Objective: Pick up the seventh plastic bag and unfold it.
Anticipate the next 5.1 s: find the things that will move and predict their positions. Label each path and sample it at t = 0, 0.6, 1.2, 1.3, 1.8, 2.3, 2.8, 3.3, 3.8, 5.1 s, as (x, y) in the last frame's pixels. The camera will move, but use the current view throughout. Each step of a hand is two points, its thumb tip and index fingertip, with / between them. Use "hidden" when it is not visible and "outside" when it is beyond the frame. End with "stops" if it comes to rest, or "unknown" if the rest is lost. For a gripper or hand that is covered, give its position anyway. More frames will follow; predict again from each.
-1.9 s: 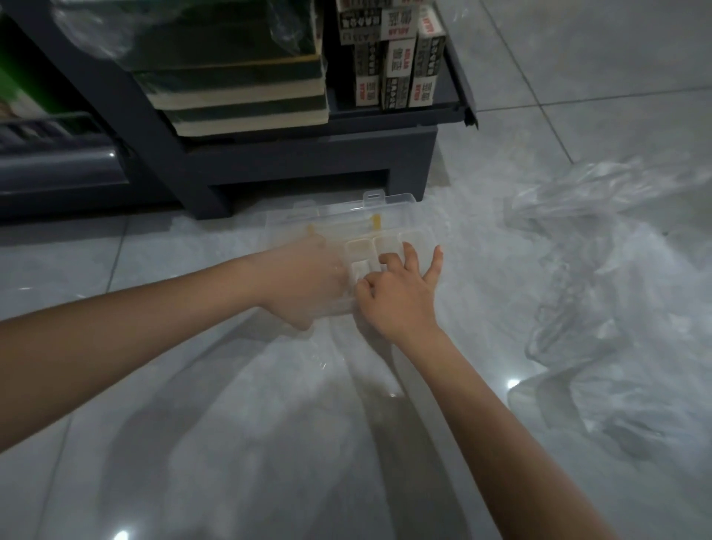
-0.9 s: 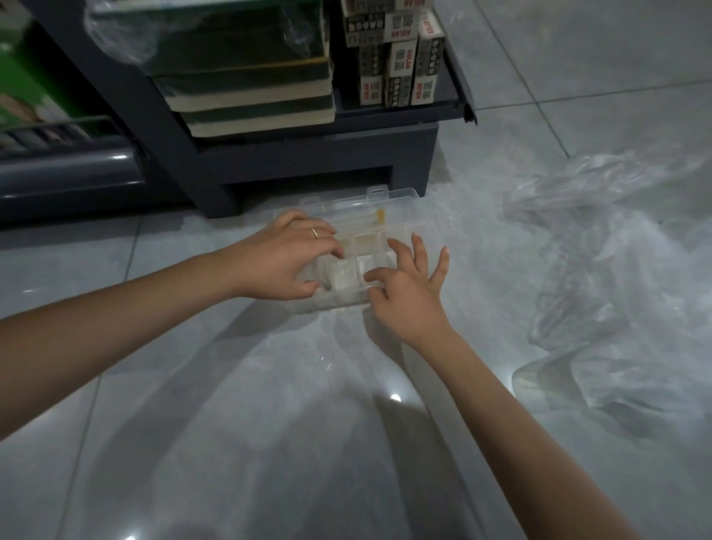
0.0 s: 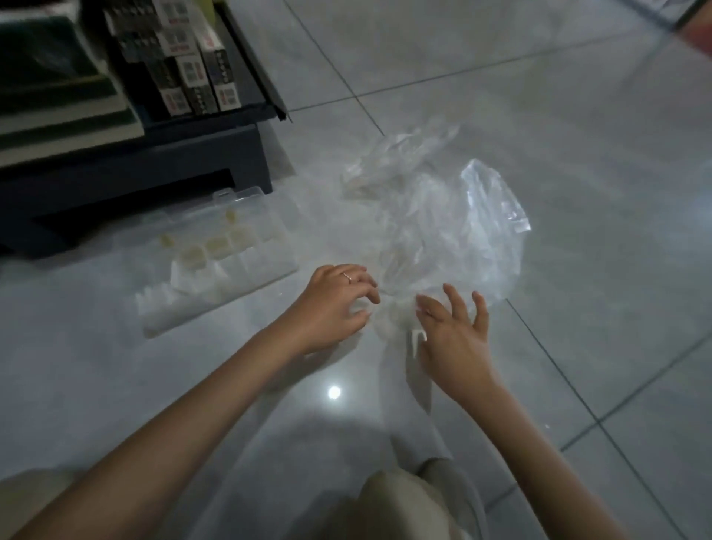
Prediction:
translucent plastic bag: (409, 306) (333, 331) (317, 330) (311, 327) (328, 323) (348, 354) (320, 363) (336, 354) (323, 311) (308, 340)
left hand: (370, 308)/(375, 296) (344, 313)/(338, 296) (294, 316)/(293, 297) (280, 307)/(279, 279) (248, 297)/(249, 281) (337, 348)/(340, 335) (304, 305)/(314, 307) (289, 308)/(294, 305) (223, 303)/(211, 291) (195, 298)/(202, 286)
right hand: (425, 348)/(423, 329) (360, 359)/(345, 331) (350, 342)/(356, 310) (356, 337)/(363, 308) (422, 321)/(410, 328) (397, 319)/(390, 309) (341, 363)/(342, 337) (389, 333)/(378, 350) (436, 322)/(415, 320) (402, 343)/(398, 327)

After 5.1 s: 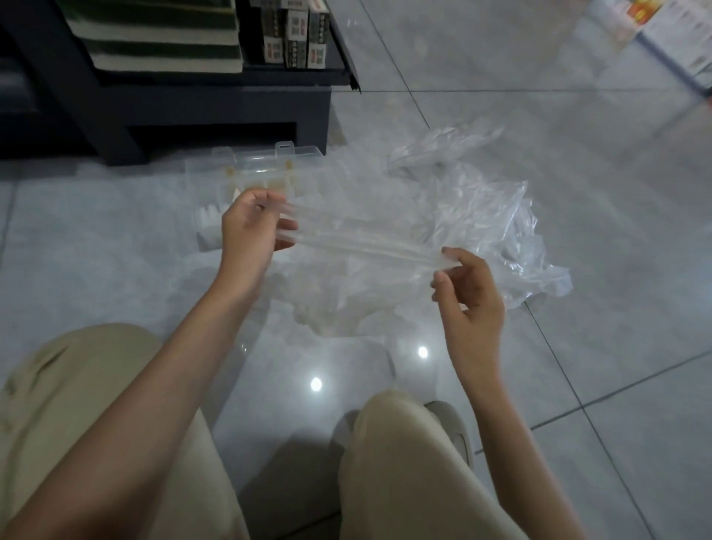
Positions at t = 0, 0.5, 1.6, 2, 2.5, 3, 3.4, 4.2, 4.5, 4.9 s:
translucent plastic bag: (362, 258) (346, 272) (384, 283) (386, 281) (380, 277) (366, 280) (362, 276) (369, 284) (369, 287) (365, 275)
left hand: (272, 207)/(281, 197) (251, 221)/(264, 191) (300, 229)/(291, 230) (285, 210)/(273, 209) (268, 198)/(261, 186) (343, 295)/(313, 270) (313, 308)/(320, 262) (301, 286)/(312, 283) (291, 265)/(299, 258) (273, 240)/(273, 246)
right hand: (443, 272)/(443, 258) (440, 272)/(429, 262) (482, 258)/(475, 264) (493, 259)/(486, 264) (481, 257)/(476, 265) (438, 269)/(414, 279) (405, 335)/(398, 340) (422, 327)/(420, 327) (436, 336)/(428, 325) (434, 325)/(427, 304)

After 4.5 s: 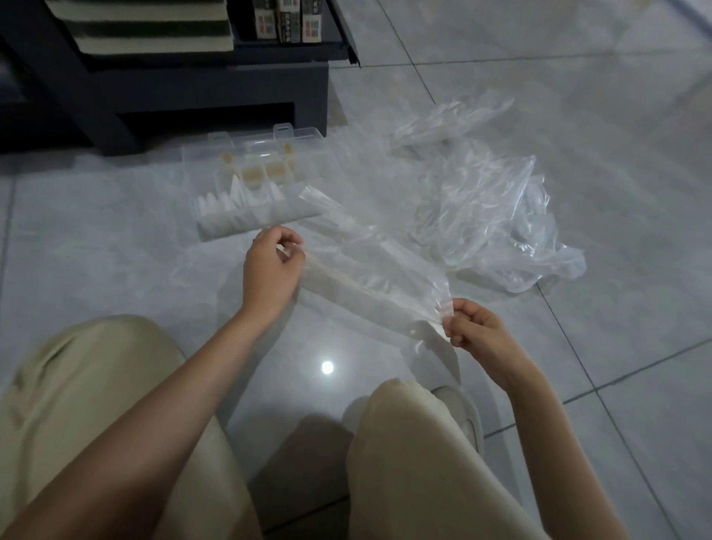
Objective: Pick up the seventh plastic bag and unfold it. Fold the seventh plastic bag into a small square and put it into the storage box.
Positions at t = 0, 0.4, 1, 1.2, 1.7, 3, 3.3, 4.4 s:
translucent plastic bag: (373, 273) (368, 261) (366, 277) (380, 276) (379, 279) (376, 281) (380, 278) (365, 289)
left hand: (293, 252)/(301, 245) (273, 227)/(272, 233) (270, 301)/(268, 262) (341, 306)/(355, 279) (342, 309)/(337, 278) (317, 319)/(327, 313) (324, 301)/(326, 301) (305, 259)/(302, 250)
right hand: (442, 321)/(434, 310) (441, 310)/(433, 289) (435, 323)/(438, 302) (455, 296)/(457, 286) (413, 309)/(425, 275) (394, 328)/(387, 309) (371, 338)/(379, 310) (413, 301)/(421, 296)

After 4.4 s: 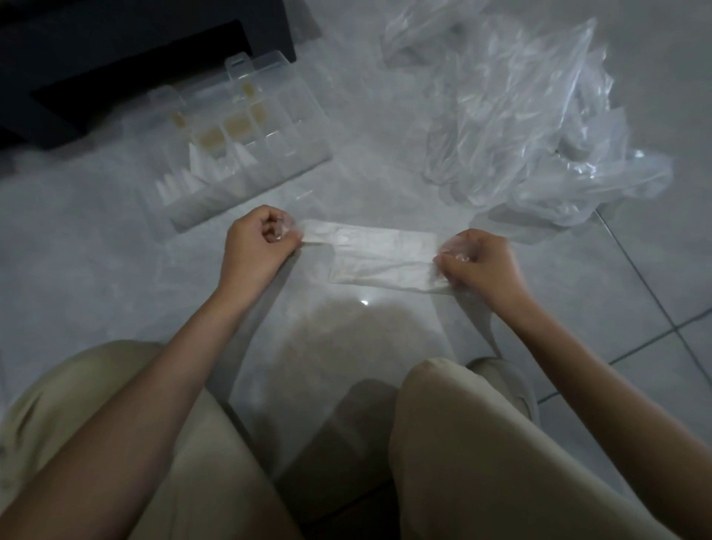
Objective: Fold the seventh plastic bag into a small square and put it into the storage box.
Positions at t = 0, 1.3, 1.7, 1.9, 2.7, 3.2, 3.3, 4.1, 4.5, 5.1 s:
translucent plastic bag: (376, 256) (392, 257) (395, 260) (395, 260) (394, 258) (389, 257) (385, 255) (394, 259) (393, 256) (395, 248)
left hand: (298, 233)/(292, 224) (382, 266)/(390, 233) (383, 274)/(389, 229) (383, 274)/(390, 229) (370, 280)/(371, 229) (432, 252)/(440, 211) (441, 263)/(456, 225) (357, 281)/(356, 273) (354, 276)/(357, 275) (363, 247)/(358, 231)
right hand: (437, 259)/(445, 253) (456, 247)/(461, 250) (461, 251)/(478, 241) (468, 274)/(483, 227) (407, 287)/(433, 232) (446, 274)/(455, 231) (446, 275)/(457, 232) (449, 282)/(439, 262) (427, 291)/(435, 278) (449, 260)/(447, 259)

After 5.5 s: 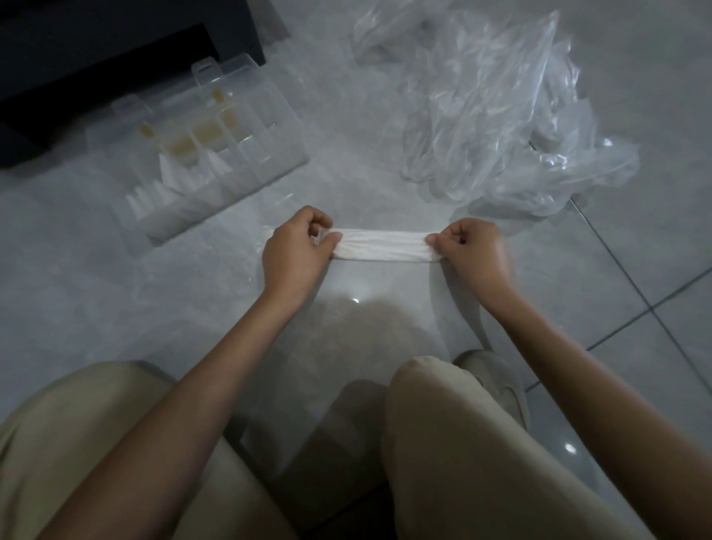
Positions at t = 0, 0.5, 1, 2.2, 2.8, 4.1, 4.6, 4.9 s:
translucent plastic bag: (378, 245) (377, 243) (377, 241) (376, 242) (383, 243) (367, 245) (343, 244) (345, 248)
left hand: (337, 231)/(328, 223) (328, 224)/(324, 224) (325, 222)/(324, 225) (372, 287)/(352, 229) (401, 271)/(364, 207) (286, 271)/(274, 260) (319, 331)/(305, 321) (334, 349)/(342, 347)
right hand: (431, 235)/(441, 246) (432, 224)/(445, 238) (435, 219)/(447, 237) (427, 245)/(436, 215) (410, 270)/(438, 224) (435, 271)/(425, 252) (386, 240)/(373, 214) (373, 291)/(342, 275)

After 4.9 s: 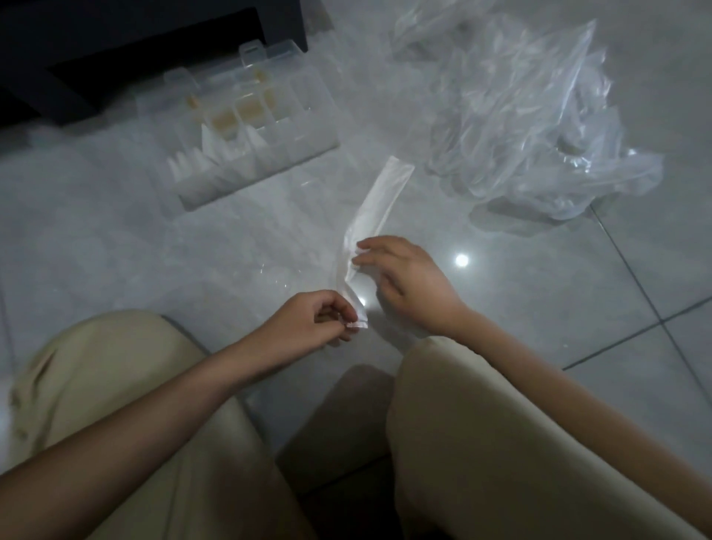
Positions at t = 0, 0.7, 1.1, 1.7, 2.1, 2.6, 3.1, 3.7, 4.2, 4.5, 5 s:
translucent plastic bag: (366, 228) (366, 222) (370, 214) stops
left hand: (346, 323)/(354, 321) (301, 281)/(313, 249) (341, 266)/(337, 238) (344, 250)/(335, 229) (346, 249)/(331, 226) (346, 253)/(330, 228) (346, 250)/(332, 227) (346, 258)/(339, 234) (342, 326)/(339, 265) (336, 321)/(338, 268) (332, 271)/(332, 272)
right hand: (389, 273)/(360, 256) (349, 285)/(343, 280) (346, 268)/(353, 276) (355, 236)/(356, 241) (357, 230)/(361, 235) (367, 232)/(367, 235) (366, 225)/(371, 230) (367, 221)/(372, 228) (369, 219)/(374, 226) (369, 215)/(376, 222) (384, 255)/(363, 236)

